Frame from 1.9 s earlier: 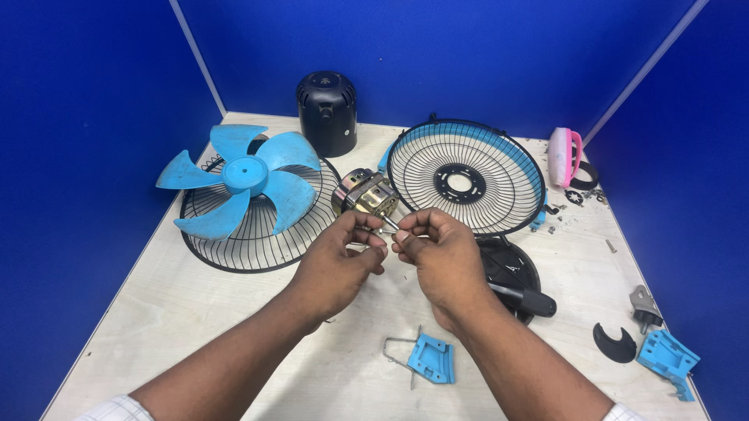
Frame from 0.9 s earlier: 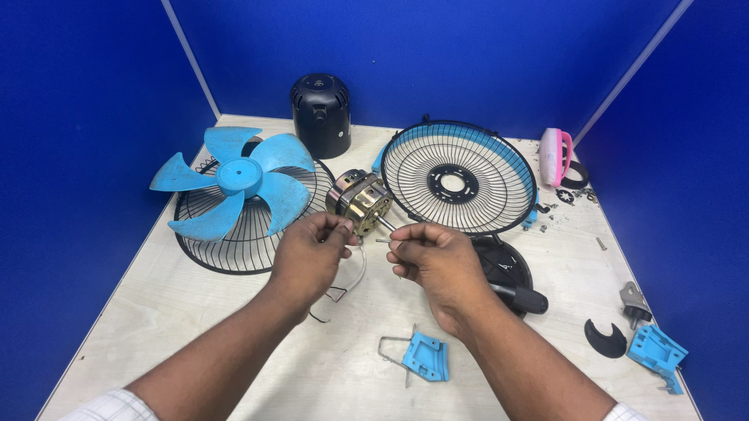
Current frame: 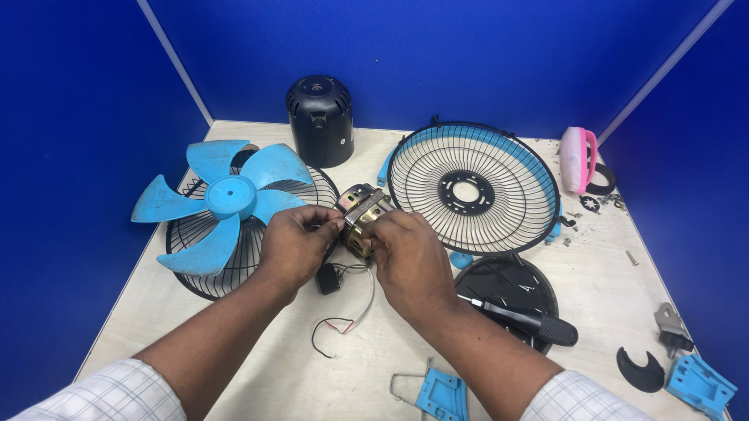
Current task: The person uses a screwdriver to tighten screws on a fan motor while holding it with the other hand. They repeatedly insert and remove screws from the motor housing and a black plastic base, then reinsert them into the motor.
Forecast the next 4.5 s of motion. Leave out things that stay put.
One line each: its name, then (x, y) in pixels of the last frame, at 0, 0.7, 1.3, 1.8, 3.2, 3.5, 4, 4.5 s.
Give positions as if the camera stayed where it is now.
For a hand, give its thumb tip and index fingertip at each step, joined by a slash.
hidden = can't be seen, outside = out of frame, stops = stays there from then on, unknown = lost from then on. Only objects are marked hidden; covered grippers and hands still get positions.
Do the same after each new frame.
brass-coloured fan motor with wires: (364, 216) (361, 218) (358, 217) (358, 215) (356, 217) (357, 218) (356, 218) (366, 238)
left hand: (341, 222)/(343, 222) (337, 222)/(341, 222) (334, 213)/(331, 212) (334, 212)/(331, 210) (326, 207)/(326, 205) (323, 214)/(330, 204) (334, 221)/(338, 213) (361, 193)/(356, 215)
right hand: (375, 243)/(369, 236) (360, 236)/(367, 198) (345, 234)/(360, 213) (357, 229)/(362, 209) (356, 231)/(365, 212) (356, 232)/(365, 209) (361, 232)/(365, 217) (376, 248)/(387, 241)

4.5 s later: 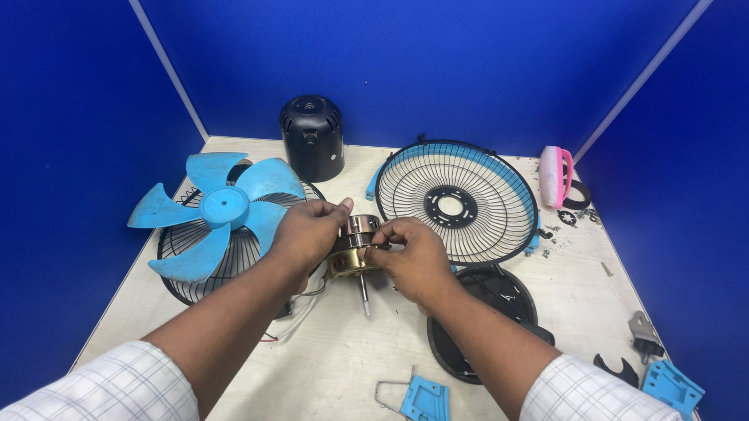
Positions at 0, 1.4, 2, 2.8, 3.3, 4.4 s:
brass-coloured fan motor with wires: (356, 247) (335, 263) stops
left hand: (351, 204)/(346, 226) (343, 236)/(330, 234) (327, 242)/(324, 239) (339, 273)/(345, 242) (333, 275)/(345, 234) (330, 274)/(335, 239)
right hand: (366, 257)/(376, 251) (355, 271)/(363, 260) (350, 272)/(356, 266) stops

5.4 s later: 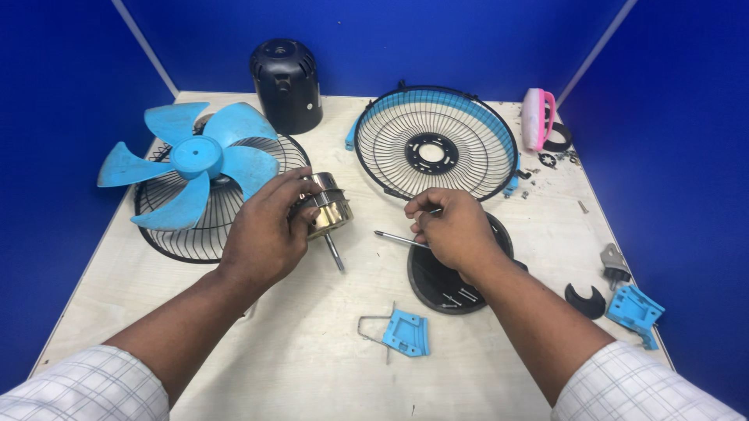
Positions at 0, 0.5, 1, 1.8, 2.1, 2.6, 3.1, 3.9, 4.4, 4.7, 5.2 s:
black-handled screwdriver: (428, 247) (445, 252) (400, 226) (384, 249) (382, 251) (383, 246) (382, 242) (394, 233) (387, 236) (389, 232) (371, 240)
left hand: (314, 210)/(314, 188) (318, 206)/(328, 183) (326, 200)/(325, 183) (317, 184)/(315, 170) (320, 188)/(319, 174) (321, 184)/(319, 168) (320, 183)/(317, 169) (323, 183)/(319, 171) (311, 185)/(309, 171) stops
right hand: (418, 218)/(409, 216) (446, 268)/(442, 244) (396, 233)/(397, 217) (398, 291)/(396, 251) (397, 292)/(391, 249) (396, 272)/(395, 256) (405, 259)/(402, 254) (404, 243)/(405, 237) (408, 275)/(414, 246) (407, 264)/(413, 245) (385, 257)/(384, 261)

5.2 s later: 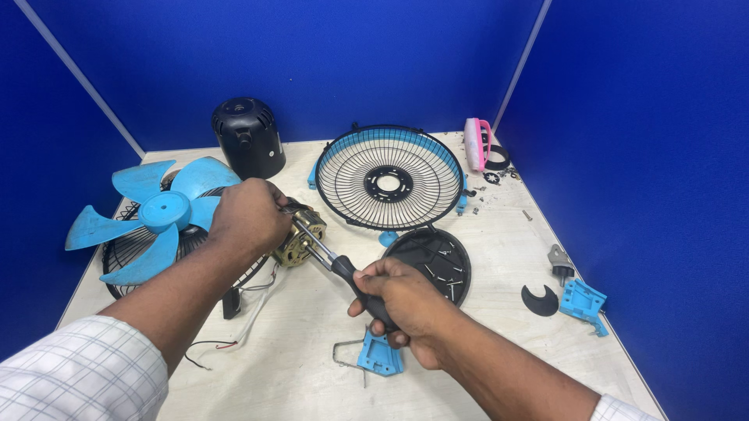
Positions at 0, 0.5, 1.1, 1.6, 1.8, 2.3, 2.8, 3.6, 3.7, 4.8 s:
brass-coloured fan motor with wires: (296, 232) (299, 231) (309, 229) (316, 228) (317, 226) (316, 224) (315, 230) (322, 239) stops
black-handled screwdriver: (343, 267) (350, 262) (365, 253) (374, 244) (375, 241) (372, 243) (371, 249) (489, 283) (487, 280) (494, 277)
left hand: (285, 220)/(282, 213) (285, 223)/(288, 210) (301, 212)/(302, 203) (320, 242)/(303, 201) (321, 246)/(309, 198) (319, 246)/(306, 201) (320, 246)/(310, 201) (422, 309)/(428, 304) (415, 316)/(429, 310) (386, 312)/(410, 300)
right hand: (357, 281)/(357, 286) (353, 280)/(363, 281) (379, 285)/(382, 265) (381, 273)/(372, 250) (379, 267)/(370, 246) (372, 262)/(370, 245) (373, 268)/(369, 245) (478, 308)/(486, 276) (477, 315)/(487, 276) (436, 289)/(435, 297)

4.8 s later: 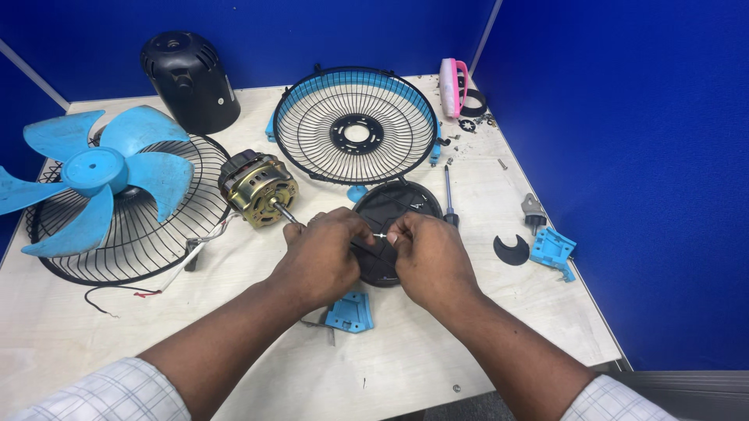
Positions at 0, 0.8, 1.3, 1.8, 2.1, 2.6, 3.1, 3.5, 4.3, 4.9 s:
long silver screw: (382, 236) (380, 245) (378, 246) (379, 245) (379, 247) (377, 248) (375, 254) (377, 252) (385, 246) (392, 249)
left hand: (342, 262)/(368, 248) (337, 277)/(365, 265) (335, 263)/(369, 236) (339, 267)/(369, 241) (328, 274)/(362, 262) (337, 257)/(369, 235) (367, 265)/(363, 257) (342, 265)/(365, 252) (324, 265)/(344, 240) (345, 353)/(350, 292)
right hand: (394, 236)/(393, 244) (395, 245)/(391, 252) (388, 243)/(389, 252) (389, 242)/(389, 254) (388, 242)/(388, 252) (387, 244)/(388, 252) (386, 249)/(386, 258) (387, 250)/(387, 260) (399, 247)/(394, 251) (405, 250)/(403, 251)

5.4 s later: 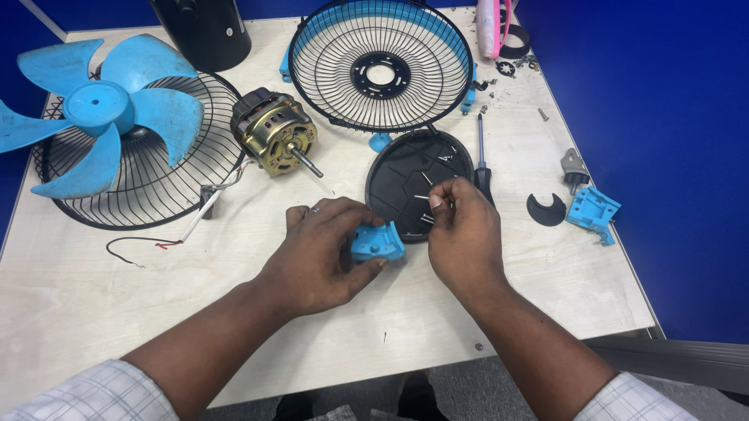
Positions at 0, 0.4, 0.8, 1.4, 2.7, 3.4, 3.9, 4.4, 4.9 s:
long silver screw: (424, 198) (428, 192) (383, 186) (271, 153) hidden hidden hidden hidden hidden
blue plastic bracket: (377, 242) (376, 217) (331, 226) (324, 235) stops
left hand: (379, 270)/(380, 225) (379, 224)/(373, 212) (330, 243)/(334, 212) (246, 152)/(234, 130) (250, 146)/(245, 131) (256, 152)/(245, 133) (261, 151)/(248, 144) (249, 140)/(243, 126) (250, 138)/(250, 99)
right hand: (435, 200)/(433, 204) (440, 195)/(438, 200) (391, 192)/(392, 189) (279, 160)/(285, 151) (272, 151)/(266, 149) (272, 146)/(274, 137) (262, 155)/(275, 139) (268, 149)/(281, 108) (264, 143)/(268, 122)

